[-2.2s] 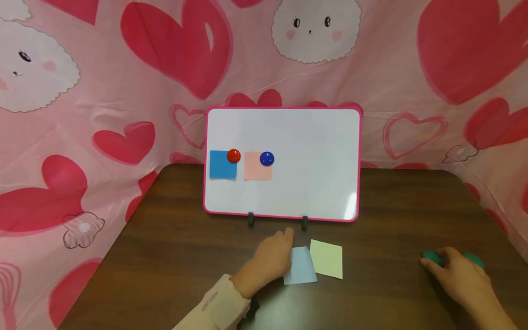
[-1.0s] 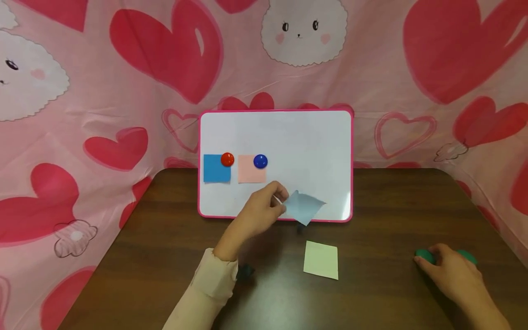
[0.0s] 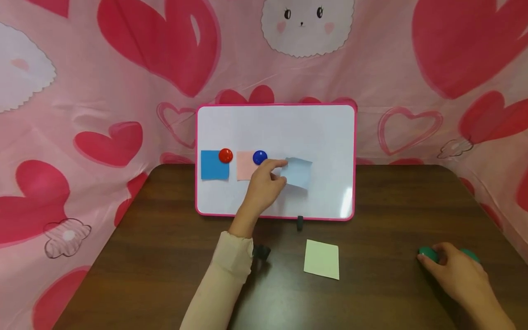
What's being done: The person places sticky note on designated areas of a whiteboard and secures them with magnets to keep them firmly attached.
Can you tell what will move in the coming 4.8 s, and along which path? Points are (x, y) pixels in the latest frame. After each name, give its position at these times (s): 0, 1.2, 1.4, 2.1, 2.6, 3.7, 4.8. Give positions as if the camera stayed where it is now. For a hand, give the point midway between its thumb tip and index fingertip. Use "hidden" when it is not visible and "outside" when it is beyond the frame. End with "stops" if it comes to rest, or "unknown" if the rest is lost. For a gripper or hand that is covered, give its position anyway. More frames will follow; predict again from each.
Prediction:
round green magnet: (427, 254) (427, 254) (427, 254) (425, 253) (414, 242) (339, 192) (307, 170)
left hand: (286, 170) (277, 164) stops
right hand: (432, 253) (431, 253) (430, 252) (430, 251) (416, 241) (337, 195) (306, 172)

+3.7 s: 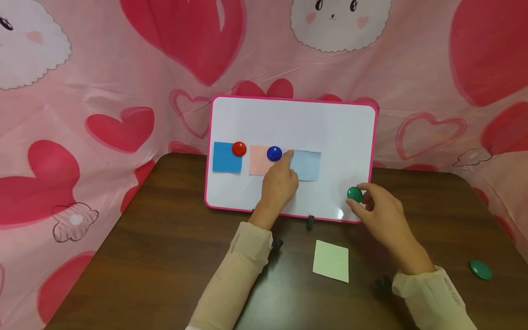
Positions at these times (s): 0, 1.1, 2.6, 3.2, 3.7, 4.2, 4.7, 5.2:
light green sticky note: (331, 260) (331, 260) (331, 260) (331, 260) (331, 260) (350, 254) (356, 264) (357, 262)
round green magnet: (355, 194) (324, 170) (315, 159) stops
left hand: (293, 160) (293, 161) (294, 162) (318, 197) (350, 257) (349, 268) (349, 271) (344, 266)
right hand: (354, 198) (323, 172) (340, 169) (438, 218) unknown

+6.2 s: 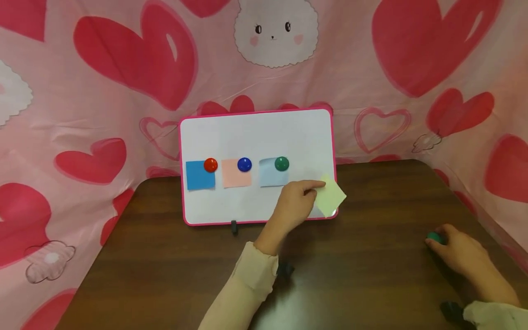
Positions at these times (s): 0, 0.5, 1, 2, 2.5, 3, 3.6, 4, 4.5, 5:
light green sticky note: (329, 196) (319, 169) (313, 169) stops
round green magnet: (435, 238) (432, 237) (432, 236) (420, 229) (405, 216) (387, 204) (366, 183) (353, 174) (336, 166) (327, 162)
left hand: (320, 186) (309, 168) (302, 171) stops
right hand: (438, 236) (436, 235) (436, 235) (423, 228) (408, 216) (389, 205) (367, 183) (354, 175) (336, 165) (328, 161)

